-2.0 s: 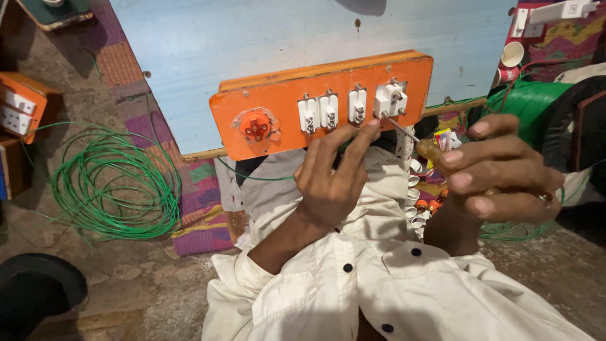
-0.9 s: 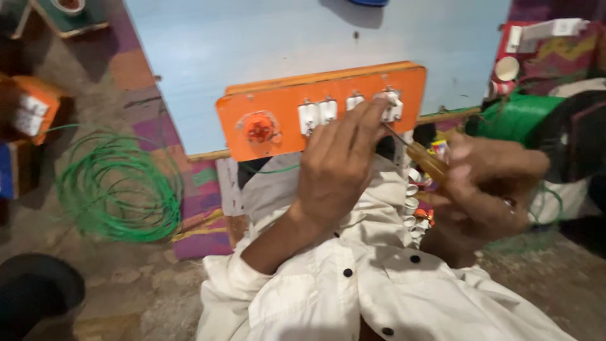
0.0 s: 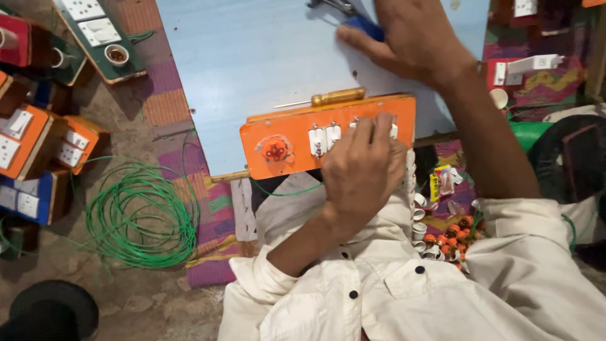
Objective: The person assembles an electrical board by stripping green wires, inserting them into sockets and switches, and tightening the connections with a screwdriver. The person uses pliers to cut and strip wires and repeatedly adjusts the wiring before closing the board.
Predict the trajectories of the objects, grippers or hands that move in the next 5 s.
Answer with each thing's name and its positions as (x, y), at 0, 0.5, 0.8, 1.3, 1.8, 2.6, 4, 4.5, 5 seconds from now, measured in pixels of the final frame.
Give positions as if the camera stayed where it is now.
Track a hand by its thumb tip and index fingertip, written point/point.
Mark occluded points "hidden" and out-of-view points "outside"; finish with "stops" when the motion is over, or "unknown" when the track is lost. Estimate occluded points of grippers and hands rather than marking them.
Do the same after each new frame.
yellow-handled screwdriver: (327, 99) (327, 99) (327, 99) (327, 99) (327, 99) (327, 99) (391, 169) (423, 141) (416, 159)
blue-handled wire stripper pliers: (352, 17) (368, 181) (365, 183) (380, 207) (414, 167) (454, 130) (347, 34) stops
long green wire: (292, 192) (262, 188) (264, 186) (356, 203) (382, 160) (380, 159) (337, 152) (339, 155) (343, 157)
short green wire piece: hidden hidden hidden (364, 150) (391, 145) (383, 146) hidden (365, 144) (365, 144)
left hand: (395, 139)/(386, 119) (341, 171)/(337, 157) (348, 170)/(341, 158) (365, 206)/(349, 206) (380, 154)/(382, 139) (425, 165)/(378, 145) (339, 149)/(338, 142) (346, 152)/(339, 149) (361, 147)/(344, 147)
right hand: (354, 46)/(381, 15) (375, 200)/(361, 183) (354, 194)/(357, 185) (366, 209)/(370, 197) (401, 164)/(426, 120) (435, 143)/(445, 111) (366, 155)/(378, 155) (380, 150)/(401, 121) (413, 174)/(448, 169)

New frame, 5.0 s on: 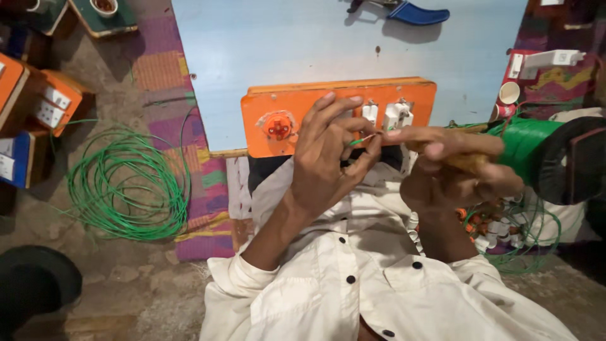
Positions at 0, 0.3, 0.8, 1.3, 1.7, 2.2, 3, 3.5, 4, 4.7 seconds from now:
yellow-handled screwdriver: (437, 152) (414, 153) (403, 155) (405, 159) (411, 166) (379, 151) (338, 155) (348, 160) (342, 150) (343, 152)
long green wire: (356, 143) (355, 145) (353, 145) (355, 143) (347, 143) (305, 151) (303, 143) (307, 150) (226, 181) (226, 182)
left hand: (376, 134)/(359, 133) (375, 138)/(359, 134) (371, 139)/(365, 123) (370, 138)/(364, 126) (375, 143)/(347, 141) (335, 135)/(308, 139) (328, 130)/(307, 124) (309, 154)/(306, 148) (310, 147)/(315, 120) (308, 151)/(312, 121)
right hand: (430, 168)/(472, 167) (414, 196)/(438, 171) (424, 190)/(428, 177) (421, 189)/(443, 181) (412, 201)/(429, 150) (391, 173)/(426, 141) (355, 166)/(353, 162) (363, 191)/(351, 181) (349, 171)/(349, 168) (344, 174)/(346, 175)

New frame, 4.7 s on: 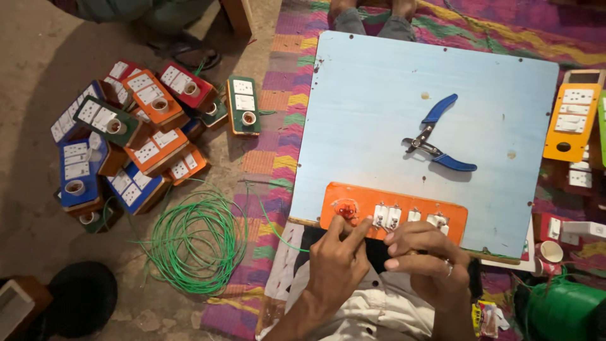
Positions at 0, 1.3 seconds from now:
right hand: (391, 258)/(393, 257) (420, 263)/(426, 256)

